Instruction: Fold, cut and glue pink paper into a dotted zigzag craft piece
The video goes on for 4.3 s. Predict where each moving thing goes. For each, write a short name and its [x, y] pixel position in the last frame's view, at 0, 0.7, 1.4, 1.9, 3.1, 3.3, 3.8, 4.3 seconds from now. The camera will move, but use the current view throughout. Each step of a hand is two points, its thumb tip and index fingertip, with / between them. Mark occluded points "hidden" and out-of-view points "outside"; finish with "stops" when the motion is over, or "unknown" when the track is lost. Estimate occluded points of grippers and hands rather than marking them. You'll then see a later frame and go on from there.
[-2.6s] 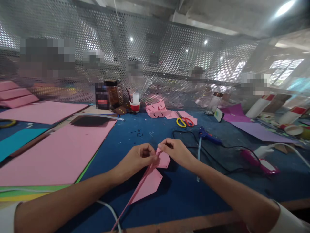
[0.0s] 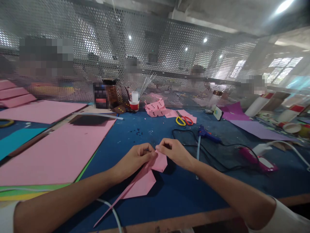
folded pink paper piece: [149, 169] [149, 169] [148, 169] [148, 167] [150, 165] [150, 164] [152, 162] [154, 161]
left hand: [157, 152]/[154, 158] [157, 153]/[154, 158] [157, 152]/[154, 158] [157, 150]/[152, 157] [158, 153]/[154, 158] [158, 152]/[154, 158] [159, 154]/[157, 159] [159, 154]/[161, 157]
right hand: [156, 147]/[160, 153] [155, 147]/[160, 153] [157, 144]/[162, 153] [157, 142]/[165, 152] [157, 145]/[160, 152] [157, 145]/[163, 153] [159, 140]/[165, 149] [160, 138]/[166, 148]

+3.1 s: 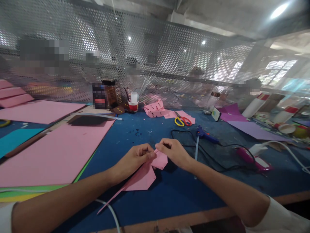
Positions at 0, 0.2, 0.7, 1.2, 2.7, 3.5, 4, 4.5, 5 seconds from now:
folded pink paper piece: [149, 165] [149, 164] [151, 162] [153, 161] [148, 142] [146, 141] stops
left hand: [157, 153]/[153, 159] [157, 152]/[153, 159] [157, 154]/[156, 159] [158, 154]/[160, 157] [148, 142]/[146, 142] [148, 143]/[146, 140] [147, 140]/[145, 140] stops
right hand: [156, 145]/[159, 153] [156, 145]/[162, 153] [158, 140]/[164, 150] [159, 139]/[164, 148] [149, 163]/[145, 163] [148, 162]/[148, 161] [149, 157]/[152, 159] [149, 158]/[150, 158] [149, 157]/[149, 158]

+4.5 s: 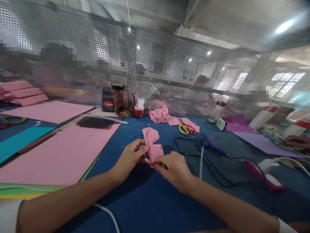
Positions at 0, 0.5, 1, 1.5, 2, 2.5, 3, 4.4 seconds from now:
left hand: [152, 146]/[151, 147] [151, 146]/[151, 146] [153, 149]/[154, 148] [155, 151]/[157, 149] [157, 152]/[156, 152] [152, 145]/[152, 145] stops
right hand: [153, 165]/[154, 165] [153, 164]/[153, 165] [156, 161]/[156, 164] [157, 161]/[156, 166] [158, 161]/[157, 167] [159, 154]/[162, 154] [154, 159]/[154, 161] [155, 161]/[154, 165]

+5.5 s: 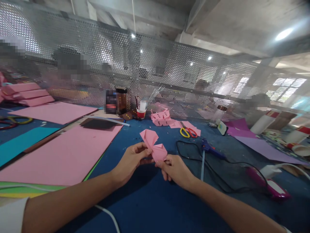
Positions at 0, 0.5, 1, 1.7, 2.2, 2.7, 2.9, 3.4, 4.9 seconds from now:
folded pink paper piece: [153, 146] [153, 146] [152, 145] [154, 146] [154, 147] [160, 161] [161, 167] [158, 164] [161, 150]
left hand: [154, 149]/[153, 151] [154, 149]/[153, 150] [153, 148]/[153, 150] [154, 149]/[154, 150] [155, 150]/[154, 151] [161, 162]/[161, 160] [161, 165]/[164, 160] [158, 159]/[159, 159] [153, 148]/[155, 152]
right hand: [157, 163]/[156, 169] [157, 163]/[155, 168] [157, 158]/[153, 166] [156, 163]/[157, 167] [157, 163]/[157, 169] [168, 146]/[165, 143] [167, 148]/[165, 149] [166, 151]/[165, 155] [174, 142]/[169, 143]

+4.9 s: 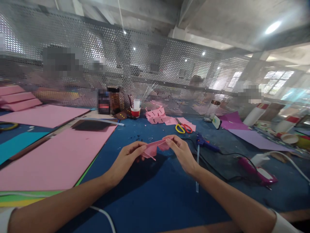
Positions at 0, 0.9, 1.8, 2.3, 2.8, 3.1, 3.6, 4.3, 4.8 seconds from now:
left hand: [147, 146]/[150, 150] [146, 146]/[149, 150] [146, 146]/[148, 149] [147, 147]/[149, 150] [148, 147]/[149, 153] [147, 148]/[149, 147] [150, 157]/[151, 158] [151, 159]/[151, 162] [151, 157]/[150, 159]
right hand: [168, 139]/[163, 140] [166, 144]/[164, 138] [165, 146]/[162, 141] [154, 161]/[153, 157] [156, 160]/[154, 158] [158, 157]/[156, 158] [156, 160]/[154, 158] [155, 159]/[154, 161] [155, 160]/[153, 158]

